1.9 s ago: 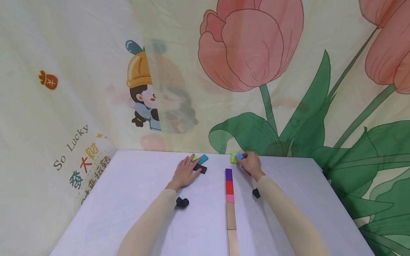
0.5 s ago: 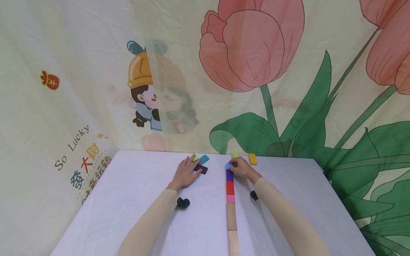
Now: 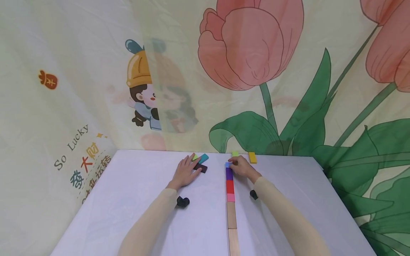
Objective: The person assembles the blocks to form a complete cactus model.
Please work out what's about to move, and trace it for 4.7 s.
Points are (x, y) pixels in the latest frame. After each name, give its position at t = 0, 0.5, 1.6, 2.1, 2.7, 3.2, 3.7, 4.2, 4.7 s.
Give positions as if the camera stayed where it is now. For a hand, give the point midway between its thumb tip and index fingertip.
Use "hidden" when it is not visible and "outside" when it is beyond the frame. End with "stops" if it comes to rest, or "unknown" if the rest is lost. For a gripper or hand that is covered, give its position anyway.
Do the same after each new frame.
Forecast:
purple rectangular block: hidden (246, 169) (251, 171) (251, 199) (246, 209) (245, 215) stops
right hand: (229, 164) (243, 163) (253, 175) (253, 201) (247, 211) (246, 218) (244, 218) (255, 173) (254, 159)

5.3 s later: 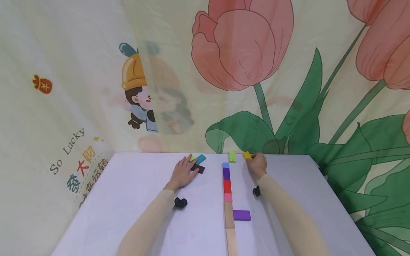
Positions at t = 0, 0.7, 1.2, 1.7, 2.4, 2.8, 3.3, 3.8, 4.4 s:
yellow rectangular block: (247, 156) (246, 165) (247, 184) (249, 196) (248, 199) (247, 201) stops
right hand: (250, 159) (247, 162) (246, 181) (248, 193) (247, 196) (246, 199) (246, 200) (245, 195) (239, 163)

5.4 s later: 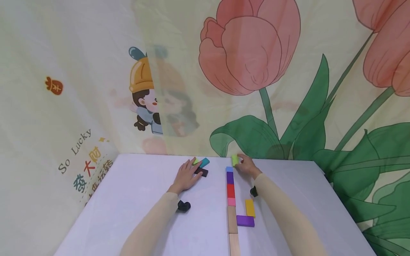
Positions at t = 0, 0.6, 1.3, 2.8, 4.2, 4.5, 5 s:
long lime green block: (235, 160) (237, 162) (248, 184) (249, 192) stops
right hand: (237, 160) (241, 159) (248, 179) (248, 190) (248, 198) (248, 197) unknown

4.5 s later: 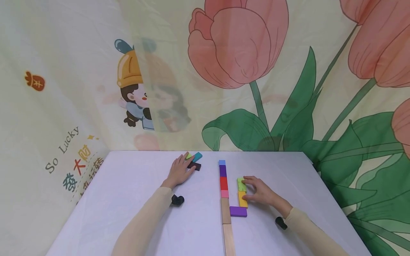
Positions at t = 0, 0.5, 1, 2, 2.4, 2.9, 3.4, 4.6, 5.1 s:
dark brown rectangular block: (195, 166) (195, 166) (193, 168) (202, 183) (208, 190) (211, 194) stops
left hand: (194, 162) (195, 166) (194, 168) (203, 186) (209, 193) (212, 196) (213, 198) stops

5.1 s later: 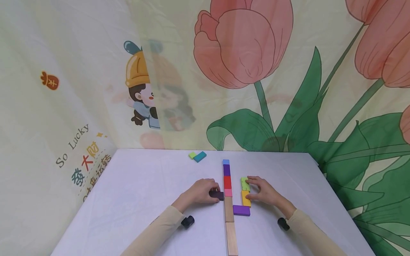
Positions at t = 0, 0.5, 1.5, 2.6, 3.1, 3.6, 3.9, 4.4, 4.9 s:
teal rectangular block: (200, 156) (200, 156) (201, 156) (203, 159) (200, 159) (207, 172) (209, 176) (210, 179) (211, 181)
left hand: (218, 198) (219, 197) (203, 157) (203, 162) (201, 161) (206, 167) (207, 171) (210, 174) (210, 176)

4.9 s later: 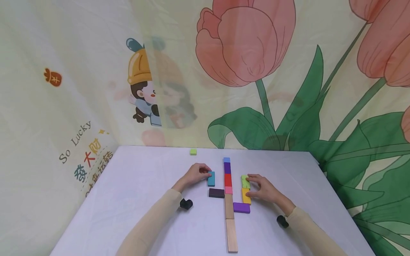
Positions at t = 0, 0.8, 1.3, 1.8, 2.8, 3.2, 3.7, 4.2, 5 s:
left hand: (210, 174) (215, 186) (215, 186) (216, 188) (216, 189) (216, 190) (216, 192) (217, 192) (212, 183)

